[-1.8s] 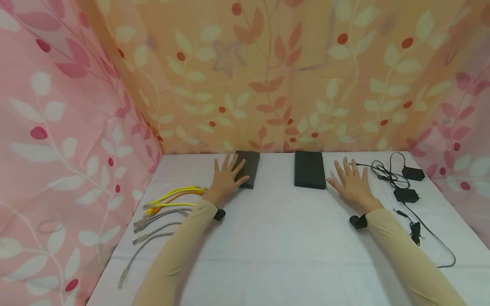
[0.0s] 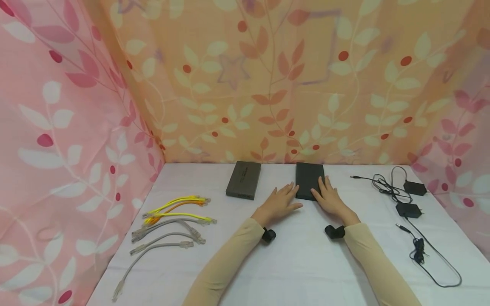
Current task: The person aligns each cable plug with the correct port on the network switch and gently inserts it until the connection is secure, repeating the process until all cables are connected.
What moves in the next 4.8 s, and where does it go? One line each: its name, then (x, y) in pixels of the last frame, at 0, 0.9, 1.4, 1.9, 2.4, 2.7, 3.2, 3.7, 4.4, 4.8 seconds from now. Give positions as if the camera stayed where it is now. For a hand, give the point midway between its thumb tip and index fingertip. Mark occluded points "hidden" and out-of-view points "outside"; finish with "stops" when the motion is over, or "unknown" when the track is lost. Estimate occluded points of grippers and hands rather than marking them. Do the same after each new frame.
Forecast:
black network switch: (309, 181) (306, 185) (303, 189) (299, 191) (295, 191) (294, 190) (292, 191) (291, 191) (291, 192) hidden
left hand: (300, 196) (297, 199) (290, 198) (285, 200) (292, 204) (291, 203) (287, 203) stops
right hand: (316, 184) (312, 190) (307, 196) (300, 199) (294, 201) (294, 203) (312, 190) (340, 178) (356, 175) (359, 179)

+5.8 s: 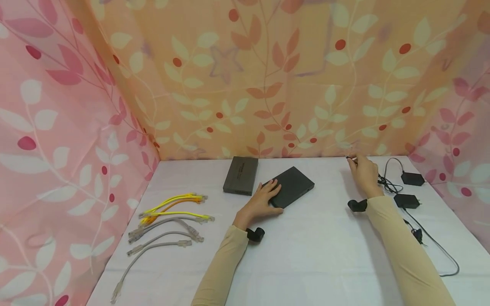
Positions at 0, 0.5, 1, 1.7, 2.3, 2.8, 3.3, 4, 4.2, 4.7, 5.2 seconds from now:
black power adapter with cord: (390, 183) (383, 187) (375, 189) (364, 190) (361, 189) stops
right hand: (351, 158) (342, 162) (332, 168) (320, 185) (316, 194) (314, 195) (313, 194) (311, 193) (311, 192) (312, 192) (311, 187)

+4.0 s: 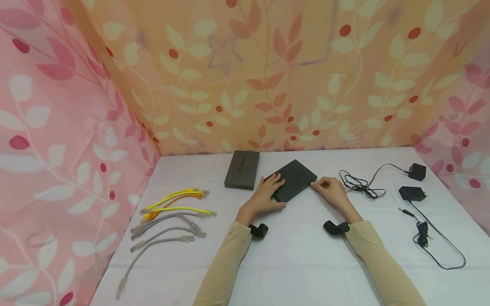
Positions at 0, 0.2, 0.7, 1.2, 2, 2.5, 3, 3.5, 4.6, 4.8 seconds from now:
black network switch: (292, 180) (292, 180) (293, 181) (294, 182) (296, 185) (298, 187) stops
right hand: (314, 187) (314, 187) (315, 187) (314, 181) (313, 182) (312, 180) (311, 178) (311, 176) (309, 189) (305, 195)

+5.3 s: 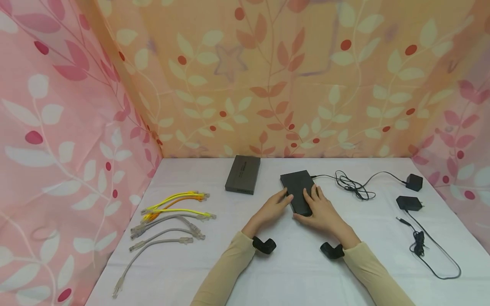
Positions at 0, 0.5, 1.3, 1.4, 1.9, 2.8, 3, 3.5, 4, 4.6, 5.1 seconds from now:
left hand: (289, 192) (281, 187) (283, 188) (283, 187) (285, 184) (288, 184) (286, 185) (266, 196) (232, 216) (198, 232) (187, 245)

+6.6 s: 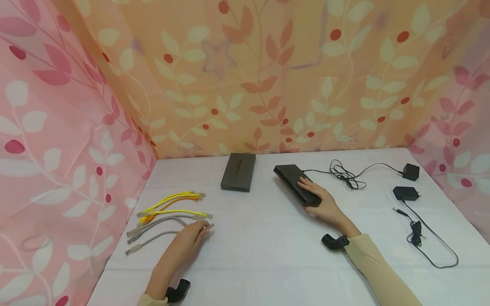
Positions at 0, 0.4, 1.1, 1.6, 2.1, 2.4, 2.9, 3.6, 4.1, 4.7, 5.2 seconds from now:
grey ethernet cable: hidden hidden hidden (221, 263) (230, 258) (237, 255) (251, 247) (264, 240) (268, 237) (273, 234) (275, 234)
left hand: (208, 231) (226, 227) (248, 225) (263, 222) (274, 219) (282, 216) (292, 209) (299, 204) (302, 205) (306, 202) (307, 200)

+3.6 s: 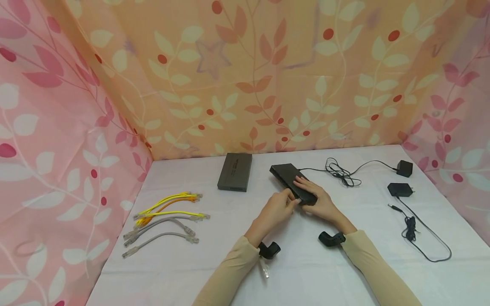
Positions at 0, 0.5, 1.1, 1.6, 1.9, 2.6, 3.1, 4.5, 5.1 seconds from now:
grey ethernet cable: (262, 239) (266, 236) (271, 233) (273, 233) (274, 231) (274, 232) (272, 233) (275, 239) (275, 239)
left hand: (296, 202) (299, 203) (303, 201) (303, 199) (303, 194) (305, 198) (300, 201) (243, 211) (211, 219)

